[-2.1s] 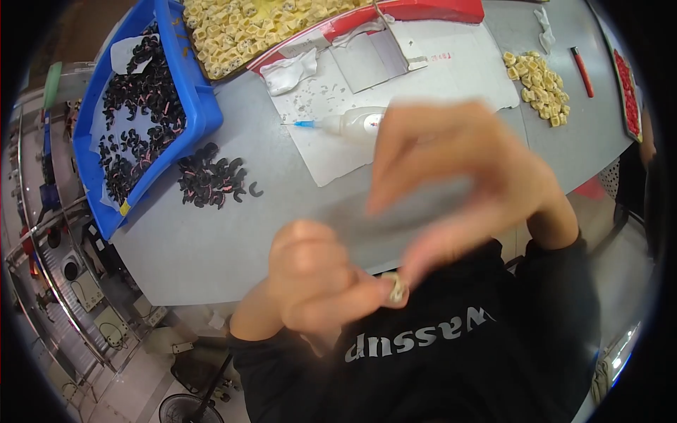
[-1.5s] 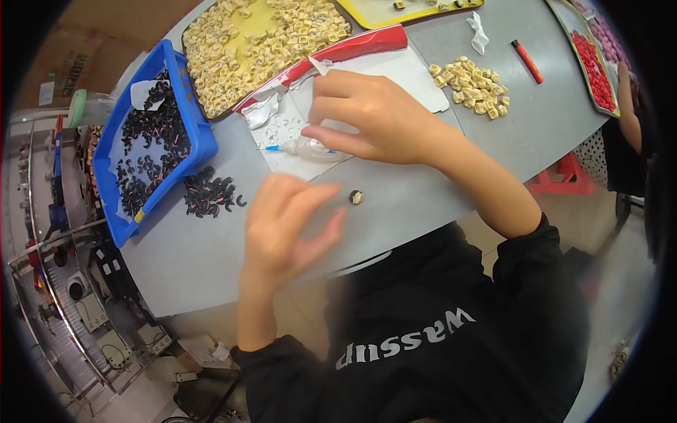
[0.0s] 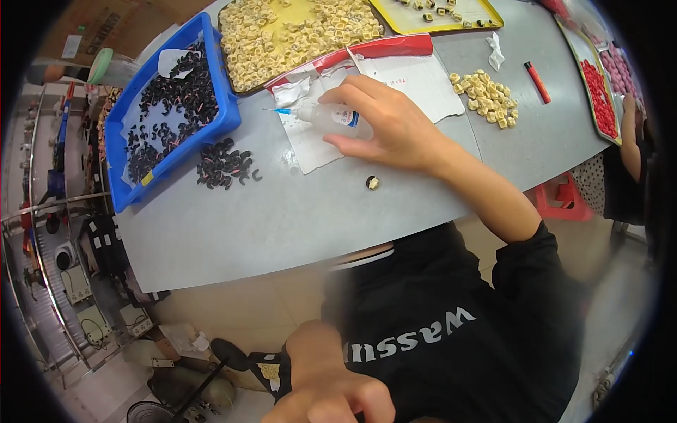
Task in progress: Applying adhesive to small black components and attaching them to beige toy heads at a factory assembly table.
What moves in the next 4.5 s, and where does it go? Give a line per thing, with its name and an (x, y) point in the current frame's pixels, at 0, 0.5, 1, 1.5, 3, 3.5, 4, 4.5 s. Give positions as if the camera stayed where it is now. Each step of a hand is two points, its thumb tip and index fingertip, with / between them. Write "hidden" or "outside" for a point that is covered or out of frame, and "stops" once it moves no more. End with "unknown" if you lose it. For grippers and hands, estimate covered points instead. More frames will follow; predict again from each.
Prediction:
clear glue bottle with blue tip: (332, 117) (341, 108) (324, 101) (350, 70) (356, 95) (359, 94) stops
black C-shaped piece: (256, 176) (256, 176) (255, 177) (289, 148) (333, 170) stops
left hand: outside (287, 207)/(270, 194) (259, 186)/(254, 171) (289, 157)/(284, 147) (341, 183)/(302, 143) (341, 183)/(302, 143) (341, 184)/(301, 144) (344, 190)/(301, 146)
right hand: (340, 136)/(332, 105) (339, 126)/(338, 89) (334, 125)/(335, 88) (372, 49)/(337, 65) (364, 68)/(343, 75) stops

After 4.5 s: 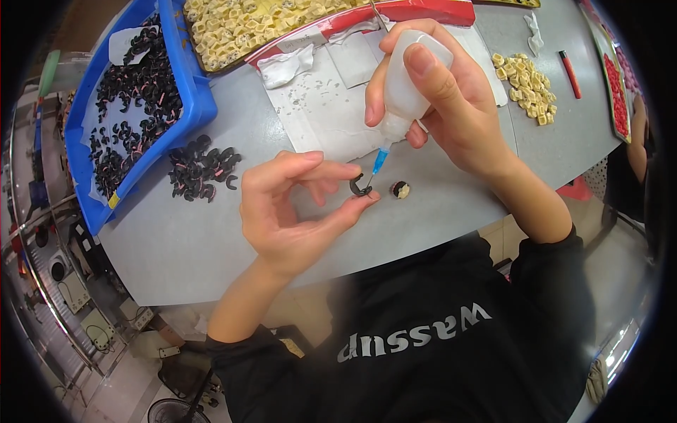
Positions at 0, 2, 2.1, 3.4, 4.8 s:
clear glue bottle with blue tip: (411, 82) (377, 105) (376, 105) (392, 122) (392, 122)
black C-shaped piece: (359, 187) (260, 132) (256, 131) (312, 151) (350, 165)
beige toy head with printed face: hidden hidden hidden (497, 52) (447, 72)
left hand: (367, 203)/(313, 158) (288, 136)/(221, 119) (284, 136)/(218, 120) (323, 161)/(270, 126) (354, 176)/(321, 137)
right hand: (423, 43)/(379, 46) (382, 110)/(393, 80) (383, 115)/(388, 85) (504, 59)/(506, 51) (456, 81)/(452, 67)

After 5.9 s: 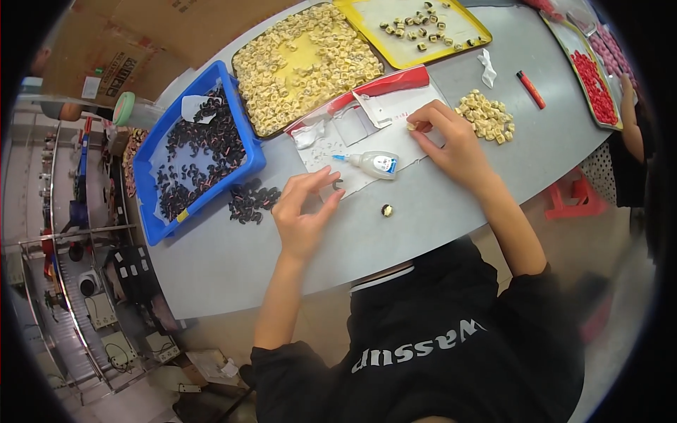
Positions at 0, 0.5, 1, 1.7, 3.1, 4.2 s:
clear glue bottle with blue tip: (374, 164) (374, 164) (374, 164) (374, 164) (372, 165) (372, 148)
black C-shaped piece: (336, 184) (285, 167) stops
black C-shaped piece: hidden hidden hidden (275, 198) (286, 204) (289, 209)
left hand: (336, 192)/(323, 168) (290, 175)/(279, 164) (286, 175)/(276, 166) (271, 210)/(258, 205) (288, 214)/(281, 202) (295, 214)/(287, 210)
right hand: (420, 134)/(418, 124) (417, 137)/(418, 127) (417, 136)/(418, 126) (418, 137)/(417, 126) (377, 177)/(375, 152) (382, 166)/(372, 136)

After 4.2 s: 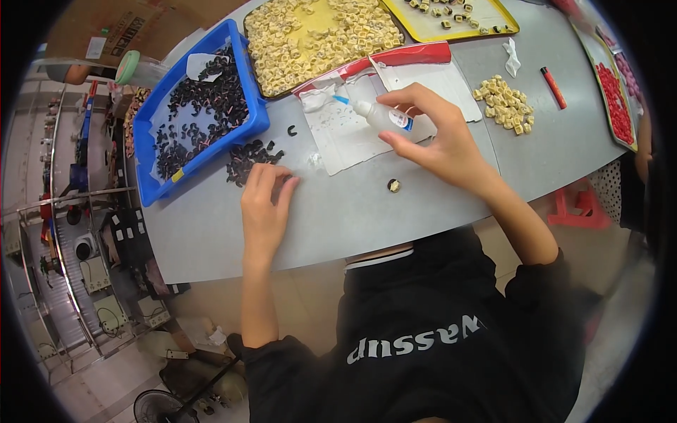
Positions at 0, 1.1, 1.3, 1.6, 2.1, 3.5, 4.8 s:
clear glue bottle with blue tip: (385, 118) (394, 78) (394, 79) (404, 69) (399, 82) stops
black C-shaped piece: (290, 176) (357, 151) (355, 153) (357, 150) (358, 158) stops
left hand: (295, 182)/(288, 177) (361, 161)/(350, 140) (361, 166)/(351, 142) (365, 164)/(356, 136) (369, 173)/(339, 125) (369, 171)/(341, 136) (369, 173)/(340, 135)
right hand: (394, 138)/(386, 105) (408, 54)/(376, 68) (407, 57)/(376, 70) (417, 52)/(384, 58) (411, 54)/(385, 72) (409, 65)/(389, 83) (411, 63)/(391, 80)

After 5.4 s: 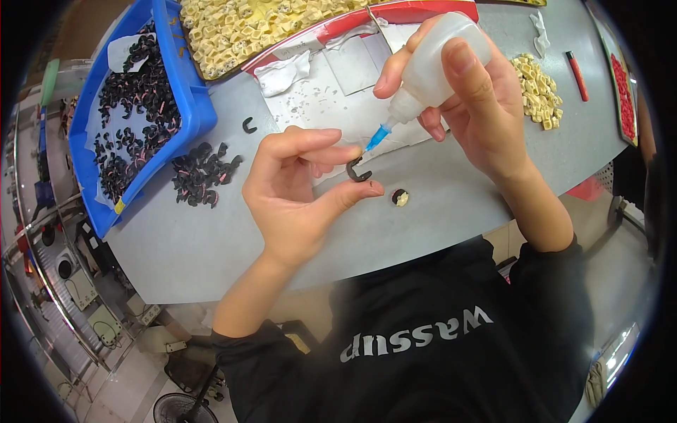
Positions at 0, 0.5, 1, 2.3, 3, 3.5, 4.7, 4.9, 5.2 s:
clear glue bottle with blue tip: (438, 66) (440, 63) (454, 44) (407, 142) stops
black C-shaped piece: (355, 171) (351, 169) (283, 129) (334, 154) (334, 172) (346, 181) hidden hidden hidden
beige toy head with printed face: hidden hidden hidden (428, 98) (347, 165) (354, 177) (376, 258) (375, 265) (376, 271)
left hand: (373, 190)/(328, 138) (368, 187)/(318, 134) (309, 142)/(248, 111) (348, 168)/(309, 139) (354, 185)/(305, 160) (357, 180)/(327, 157) (397, 252)/(367, 250) (394, 272)/(368, 258) (389, 276)/(369, 262)
right hand: (464, 39)/(422, 43) (462, 18)/(433, 40) (464, 54)/(448, 18) (442, 111)/(441, 98) (361, 170)/(355, 149) (364, 186)/(374, 127) (393, 277)/(393, 167) (394, 279)/(393, 175) (396, 285)/(392, 180)

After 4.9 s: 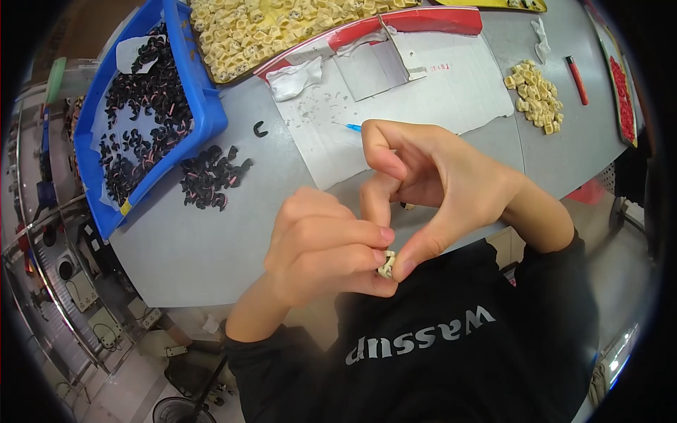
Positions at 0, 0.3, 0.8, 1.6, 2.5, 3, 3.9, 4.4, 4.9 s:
beige toy head with printed face: (386, 264) (387, 271) (387, 271) (391, 279) (346, 189) (347, 199) (349, 199) (349, 200) (352, 206)
left hand: (403, 273)/(380, 258) (398, 277)/(380, 262) (393, 275)/(382, 262) (399, 279)/(389, 269) (357, 201)/(343, 169) (346, 213)/(340, 178) (350, 210)/(345, 176) (352, 211)/(348, 181) (353, 219)/(351, 181)
right hand: (405, 278)/(404, 177) (406, 285)/(403, 182) (406, 286)/(403, 184) (407, 291)/(402, 191) (374, 184)/(375, 157) (372, 208)/(367, 160) (370, 210)/(383, 162) (365, 209)/(385, 164) (363, 217)/(397, 164)

